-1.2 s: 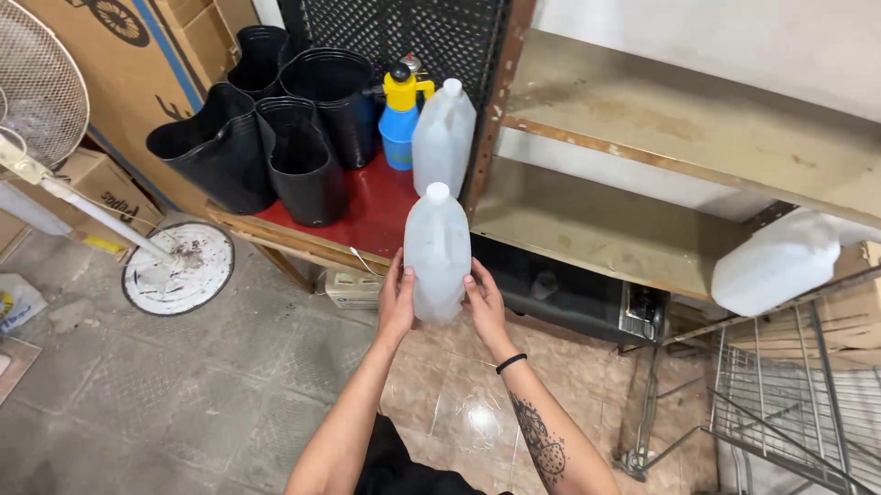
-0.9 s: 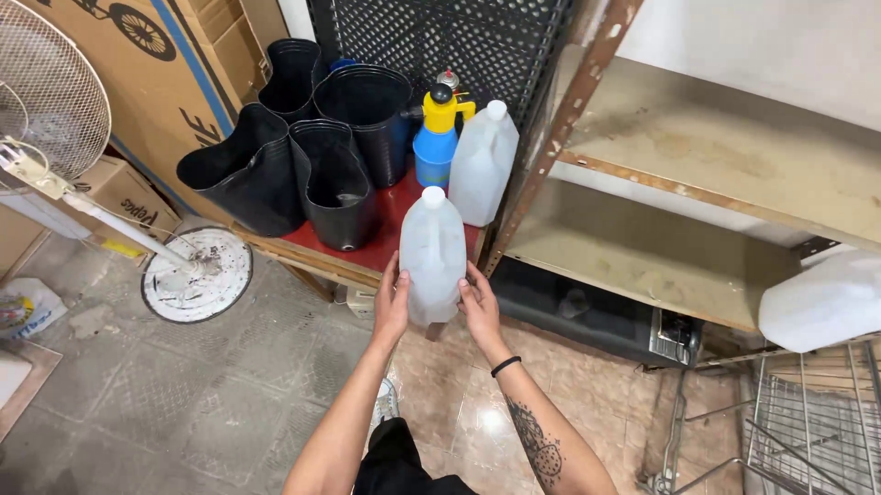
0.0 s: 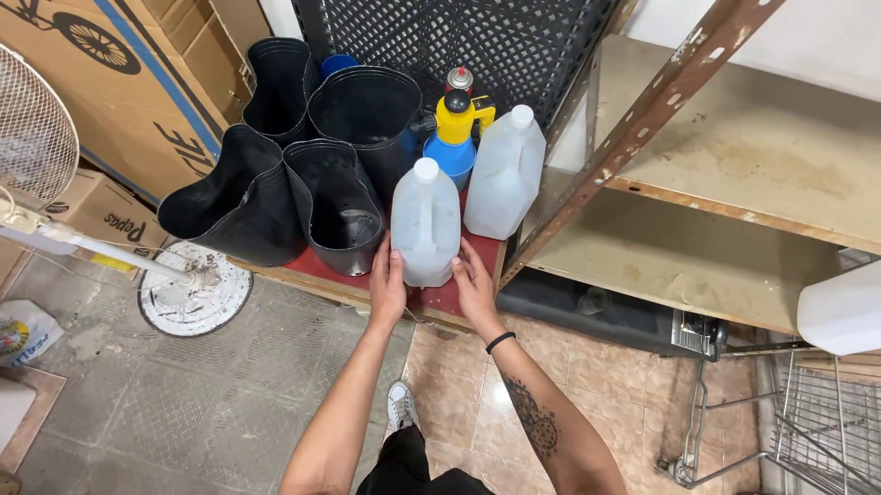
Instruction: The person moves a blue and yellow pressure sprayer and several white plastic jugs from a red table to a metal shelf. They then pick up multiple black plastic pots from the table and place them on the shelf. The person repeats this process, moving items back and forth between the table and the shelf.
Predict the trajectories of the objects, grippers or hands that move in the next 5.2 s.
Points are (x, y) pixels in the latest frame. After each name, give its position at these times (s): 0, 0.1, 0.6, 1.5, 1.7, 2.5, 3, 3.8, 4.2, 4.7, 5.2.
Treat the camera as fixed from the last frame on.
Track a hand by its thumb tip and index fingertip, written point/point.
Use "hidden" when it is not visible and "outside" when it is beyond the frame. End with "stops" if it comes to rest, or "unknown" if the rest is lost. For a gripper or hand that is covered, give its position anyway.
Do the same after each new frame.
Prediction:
white plastic jug: (844, 311) (844, 311) (844, 311) (844, 311) (844, 311) (844, 311) (856, 307) (861, 346) (794, 379) (655, 380) (548, 330)
left hand: (395, 252)/(389, 230) (391, 259)/(386, 237) (436, 342)/(429, 313) (723, 452)/(719, 417) (766, 447)/(759, 412) (865, 335)/(844, 306) (865, 303)/(842, 282) (858, 355)/(843, 327) (784, 399)/(770, 364) (640, 415)/(623, 379) (530, 372)/(516, 339)
right hand: (456, 257)/(462, 235) (456, 267)/(466, 243) (560, 368)/(570, 340) outside outside outside outside outside (863, 443)/(853, 416) (717, 443)/(712, 408) (597, 375)/(595, 345)

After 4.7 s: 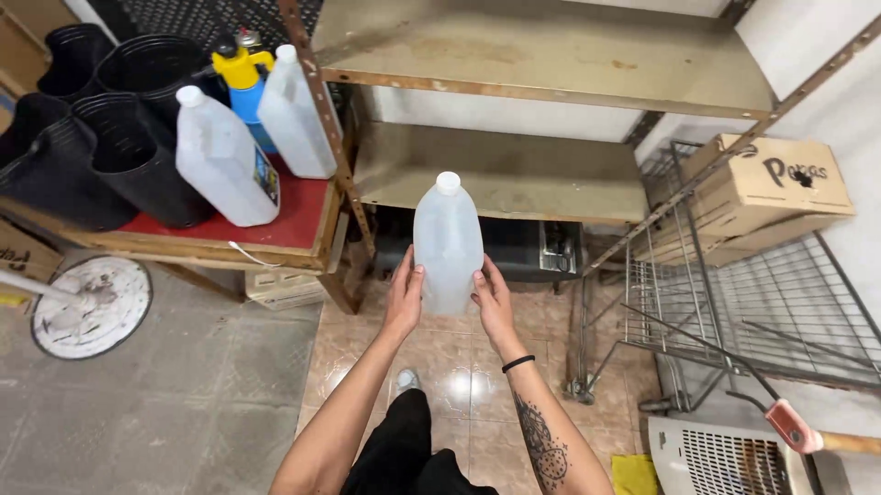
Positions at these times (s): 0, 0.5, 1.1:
white plastic jug: (447, 247) (345, 220) (297, 190)
left hand: (417, 265)/(411, 246) (317, 245)/(312, 227) (270, 216)/(268, 199)
right hand: (476, 272)/(483, 254) (378, 240)/(386, 224) (327, 213)/(340, 198)

